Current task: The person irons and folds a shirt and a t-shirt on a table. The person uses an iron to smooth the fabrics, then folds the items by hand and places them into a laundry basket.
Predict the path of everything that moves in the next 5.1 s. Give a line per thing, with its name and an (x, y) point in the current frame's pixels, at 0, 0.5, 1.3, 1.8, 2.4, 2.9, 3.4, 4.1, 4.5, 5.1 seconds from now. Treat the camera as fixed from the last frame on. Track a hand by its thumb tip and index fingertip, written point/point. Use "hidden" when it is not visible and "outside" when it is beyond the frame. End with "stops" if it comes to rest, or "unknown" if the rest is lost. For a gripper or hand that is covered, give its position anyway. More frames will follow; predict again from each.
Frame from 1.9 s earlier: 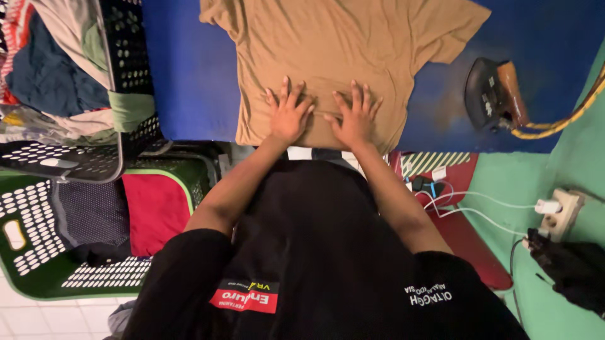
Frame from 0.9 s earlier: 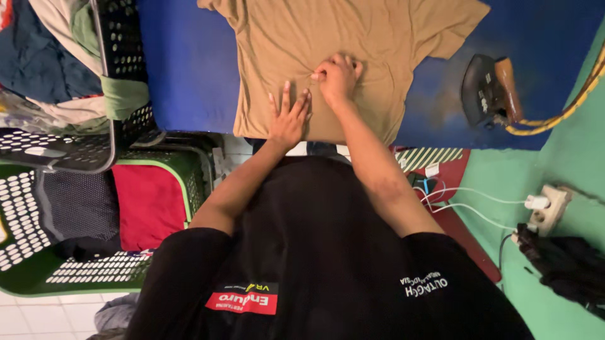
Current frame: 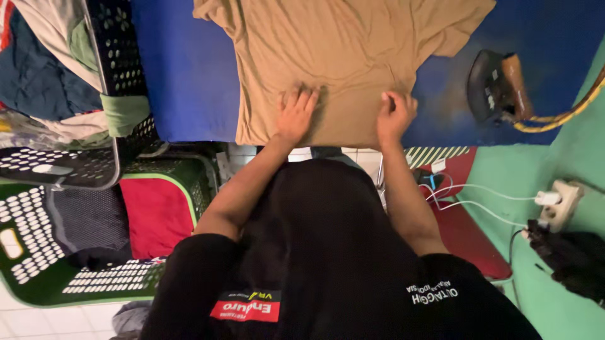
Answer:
tan t-shirt: (326, 59) (328, 59) (327, 53) (326, 53) (328, 58) (328, 61) (335, 65) (333, 66) (333, 69) (332, 72)
left hand: (311, 108)/(316, 90) (307, 96)/(312, 83) (303, 101)/(308, 91) (294, 103)/(308, 80) (291, 99)/(297, 75) (307, 101)/(309, 79) (319, 109)/(323, 90) (314, 107)/(320, 83) (314, 106)/(322, 84) (311, 106)/(313, 78)
right hand: (383, 95)/(386, 94) (385, 109)/(402, 103) (394, 122)/(426, 96) (388, 118)/(406, 94) (311, 103)/(310, 93) (316, 101)/(318, 97) (326, 105)/(325, 98) (327, 107)/(325, 93) (325, 107)/(320, 95) (322, 108)/(321, 98)

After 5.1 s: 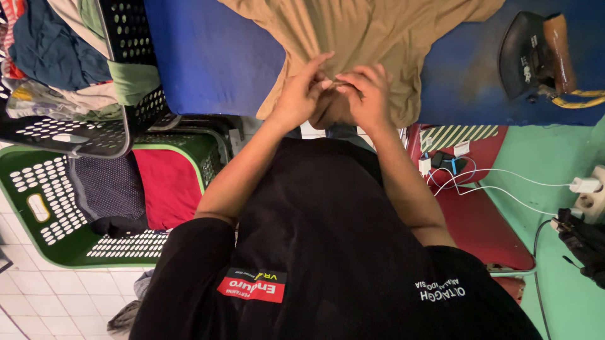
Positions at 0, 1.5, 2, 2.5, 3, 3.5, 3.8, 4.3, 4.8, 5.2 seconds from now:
tan t-shirt: (352, 45) (358, 51) (362, 52) (361, 52) (363, 52) (361, 47) (363, 51) stops
left hand: (327, 85)/(331, 53) (340, 96)/(345, 81) (353, 104)/(359, 83) (354, 100)/(360, 80) (364, 104)/(362, 99) (356, 101)/(354, 96) (357, 102)/(355, 98) (352, 103)/(355, 98) stops
right hand: (340, 87)/(339, 76) (352, 98)/(354, 95) (370, 98)/(373, 95) (376, 97)/(377, 95) (377, 95)/(377, 95) (367, 97)/(369, 94) (366, 99)/(369, 97) (369, 99)/(369, 97) (363, 103)/(367, 101) (367, 105)/(368, 103)

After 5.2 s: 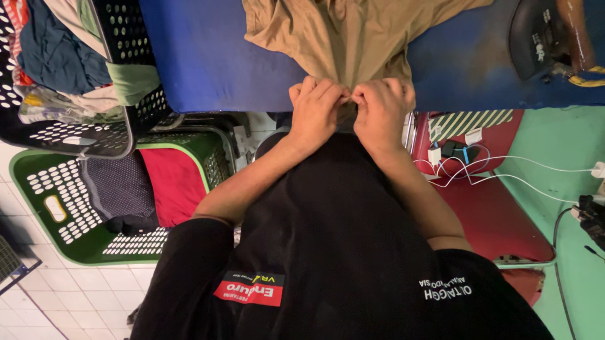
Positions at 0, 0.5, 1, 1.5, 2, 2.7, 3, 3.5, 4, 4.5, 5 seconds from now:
tan t-shirt: (350, 42) (346, 41) (348, 40) (350, 34) (348, 44) (348, 43) (352, 42) (365, 35) (354, 31) stops
left hand: (342, 98)/(346, 94) (334, 108)/(342, 102) (337, 109)/(337, 104) (338, 104)/(341, 101) (340, 97)/(342, 93) (339, 111)/(347, 106) (338, 115)/(348, 110) (328, 96)/(331, 89) (333, 83)/(332, 79) (337, 87)/(337, 84) (347, 92)/(342, 85)
right hand: (358, 96)/(358, 94) (358, 107)/(357, 103) (359, 108)/(361, 105) (363, 99)/(363, 96) (360, 100)/(362, 94) (360, 109)/(361, 107) (363, 111)/(363, 109) (383, 80)/(392, 66) (351, 84)/(355, 77) (358, 84)/(359, 82) (358, 84)/(357, 82)

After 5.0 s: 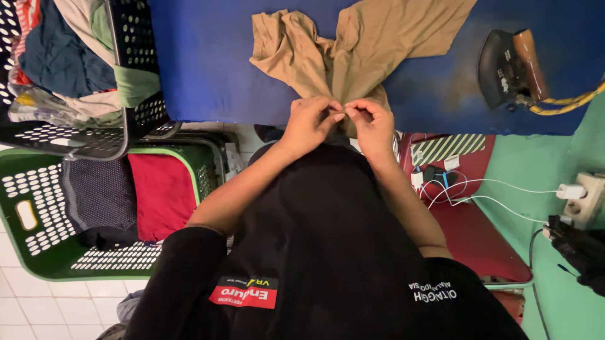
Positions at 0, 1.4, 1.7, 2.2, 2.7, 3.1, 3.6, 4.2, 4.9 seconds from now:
tan t-shirt: (346, 62) (350, 64) (355, 64) (362, 65) (369, 66) (367, 64) (370, 71) (374, 72) (379, 82)
left hand: (341, 115)/(337, 108) (347, 117)/(344, 115) (333, 67)/(333, 61) (340, 57)/(341, 38) (364, 18)/(360, 11) (328, 36)/(331, 23) (335, 60)/(345, 54) (349, 61)/(345, 66) (349, 100)/(344, 96)
right hand: (349, 109)/(349, 107) (354, 109)/(355, 106) (356, 112)/(357, 109) (385, 117)/(386, 114) (386, 118)/(389, 115) (387, 115)/(389, 114) (391, 113)/(393, 112) (396, 112)/(399, 110) (401, 112)/(404, 110)

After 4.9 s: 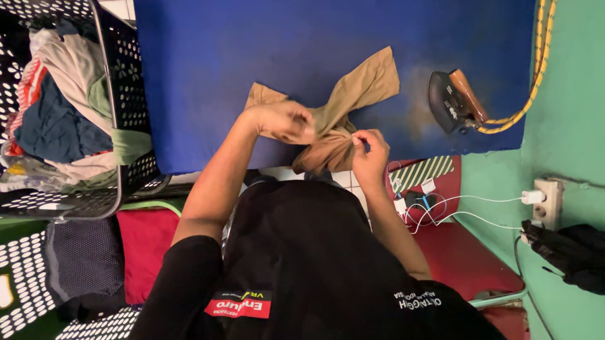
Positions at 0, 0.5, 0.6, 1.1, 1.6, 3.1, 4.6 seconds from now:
tan t-shirt: (333, 115) (318, 111) (318, 113) (309, 113) (306, 119) (314, 123) (312, 120)
left hand: (311, 133)/(307, 131) (282, 115)/(292, 107) (293, 126)/(300, 120) (277, 91)/(301, 96) (271, 101)/(294, 95) (314, 139)/(326, 139) (310, 138)/(307, 125)
right hand: (355, 137)/(357, 134) (353, 136)/(354, 134) (352, 136)/(353, 134) (354, 133)/(354, 132) (349, 134)/(349, 133) (343, 134)/(343, 133) (330, 140)/(332, 136)

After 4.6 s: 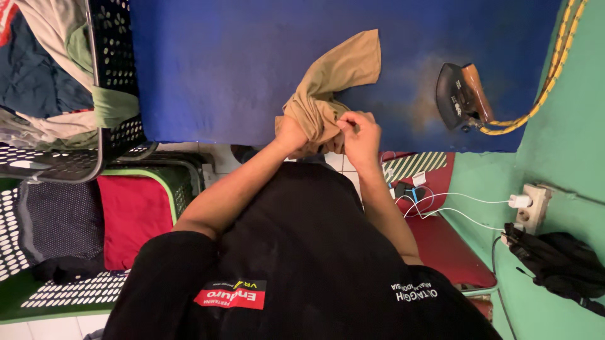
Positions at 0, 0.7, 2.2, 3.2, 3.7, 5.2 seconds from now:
tan t-shirt: (323, 97) (321, 98) (341, 98) (354, 81) stops
left hand: (317, 116)/(315, 101) (313, 130)/(314, 111) (269, 104)/(267, 108) (324, 99)/(324, 102) (331, 107)/(328, 102) (327, 119)/(327, 112)
right hand: (341, 122)/(344, 118) (329, 131)/(330, 128) (387, 97)/(389, 98) (334, 108)/(333, 100) (347, 105)/(346, 106) (338, 114)/(345, 120)

